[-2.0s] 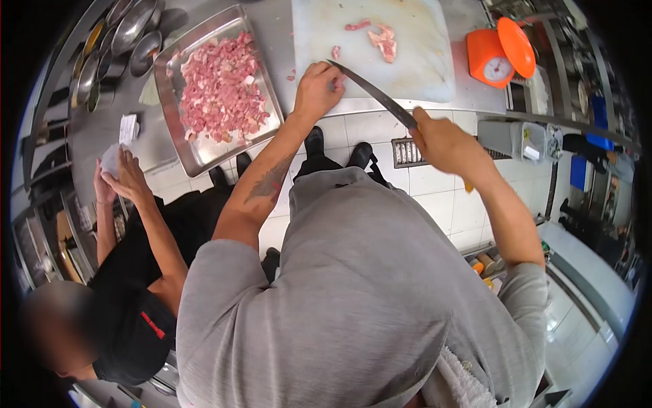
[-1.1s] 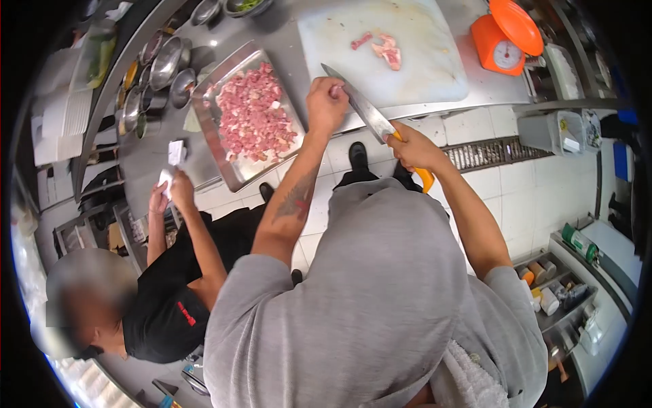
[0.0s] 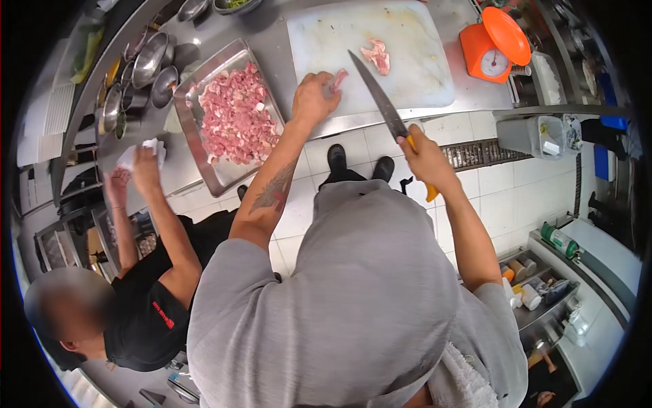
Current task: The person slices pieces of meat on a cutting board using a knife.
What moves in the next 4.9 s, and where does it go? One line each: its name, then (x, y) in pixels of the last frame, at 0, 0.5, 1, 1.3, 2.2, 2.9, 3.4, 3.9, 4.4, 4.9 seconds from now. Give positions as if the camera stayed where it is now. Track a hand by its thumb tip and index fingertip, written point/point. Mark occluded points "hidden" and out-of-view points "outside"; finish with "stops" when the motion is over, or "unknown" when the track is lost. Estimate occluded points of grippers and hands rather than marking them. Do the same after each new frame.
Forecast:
large knife with yellow handle: (392, 119) (370, 98) (364, 88) (366, 104) (401, 118) (445, 100) (443, 132) (432, 118) (440, 136) (438, 134)
large fatty piece of meat: (377, 56) (377, 56) (377, 56) (377, 56) (377, 56) (346, 41) (321, 30) (336, 83) stops
left hand: (334, 88)/(332, 81) (339, 80)/(339, 75) (336, 85)/(333, 79) (334, 90)/(330, 85) (342, 96)/(342, 90) (392, 63)/(371, 49) (328, 41)/(329, 30) (384, 49)/(386, 48) (394, 50)/(399, 43) (395, 65)/(387, 49)
right hand: (400, 139)/(410, 141) (380, 110)/(385, 105) (379, 104)/(384, 101) (380, 115)/(381, 108) (411, 133)/(407, 129) (451, 117)/(450, 113) (446, 150)/(446, 149) (434, 131)/(436, 133) (444, 152)/(444, 155) (439, 148)/(437, 144)

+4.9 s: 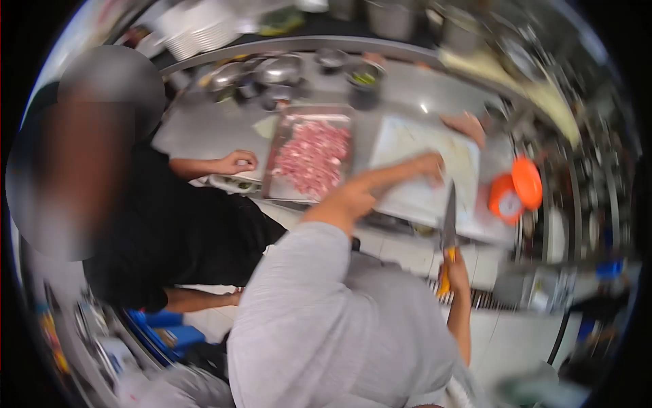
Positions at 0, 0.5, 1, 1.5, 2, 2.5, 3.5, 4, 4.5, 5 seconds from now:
large knife with yellow handle: (448, 241) (449, 238) (452, 234) (448, 220) (448, 225) (450, 182) (453, 217) (446, 231) (455, 244) (463, 231)
small scrap of pale fatty meat: hidden (437, 188) (433, 179) (427, 179) (429, 174) (414, 156) (369, 139) (528, 160) (564, 275) hidden
left hand: (439, 184)/(439, 170) (434, 191)/(434, 185) (422, 192)/(431, 182) (425, 185)/(427, 175) (421, 184)/(425, 181) (419, 164)/(413, 160) (380, 143)/(382, 143) (503, 158)/(506, 149) (554, 276)/(557, 270) (413, 178)/(410, 171)
right hand: (445, 251)/(444, 249) (446, 250)/(444, 253) (447, 246)/(452, 245) (445, 231)/(453, 224) (450, 236)/(455, 231) (446, 193)/(451, 191) (448, 226)/(456, 223) (441, 238)/(445, 239) (454, 252)/(455, 250) (461, 239)/(463, 241)

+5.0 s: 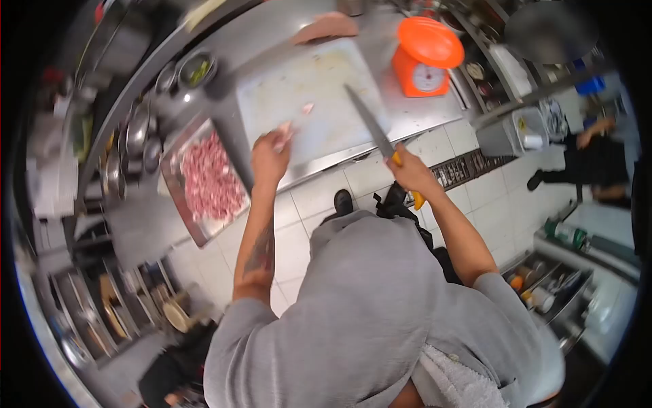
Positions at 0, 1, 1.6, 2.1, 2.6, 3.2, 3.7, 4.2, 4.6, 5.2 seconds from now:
large knife with yellow handle: (386, 147) (352, 162) (327, 136) (361, 138) (346, 149) (328, 146) (302, 137) (318, 156) (327, 167) (312, 136)
large fatty piece of meat: (283, 133) (283, 133) (283, 133) (283, 133) (280, 138) (276, 145) (287, 144) (282, 144) (284, 145) (274, 146)
left hand: (289, 139)/(283, 133) (310, 129)/(311, 121) (296, 113)/(288, 107) (228, 118)/(223, 111) (301, 136)/(294, 123) (280, 143)/(272, 137) (288, 141)/(286, 137) (287, 144)/(277, 138) (287, 144)/(284, 139) (279, 146)/(273, 140)
right hand: (387, 159)/(395, 155) (363, 178)/(370, 172) (332, 147)/(340, 147) (363, 150)/(370, 152) (351, 164)/(356, 158) (338, 160)/(345, 152) (315, 149)/(315, 138) (329, 170)/(330, 157) (337, 180)/(341, 170) (319, 144)/(324, 138)

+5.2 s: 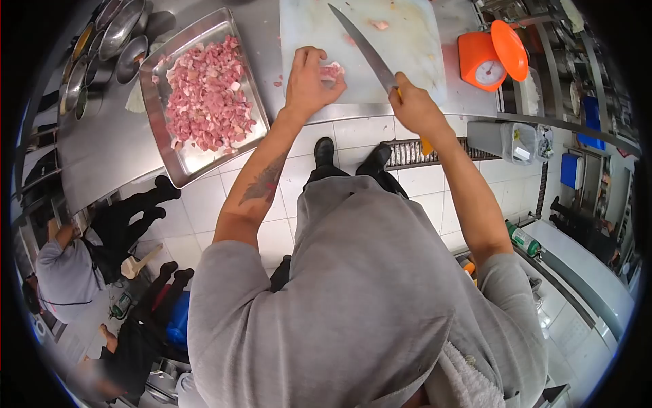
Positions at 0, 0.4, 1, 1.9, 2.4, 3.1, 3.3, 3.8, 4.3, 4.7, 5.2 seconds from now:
large knife with yellow handle: (385, 78) (385, 115) (376, 81) (370, 77) (355, 84) (379, 88) (388, 105) (348, 44) (385, 110) (320, 53) (382, 81)
right hand: (392, 89)/(396, 85) (396, 130)/(398, 124) (388, 92)/(394, 90) (384, 89)/(389, 86) (371, 103)/(369, 94) (389, 102)/(396, 99) (404, 124)/(407, 116) (351, 52)/(359, 55) (400, 126)/(405, 123) (331, 61)/(334, 56) (392, 92)/(398, 94)

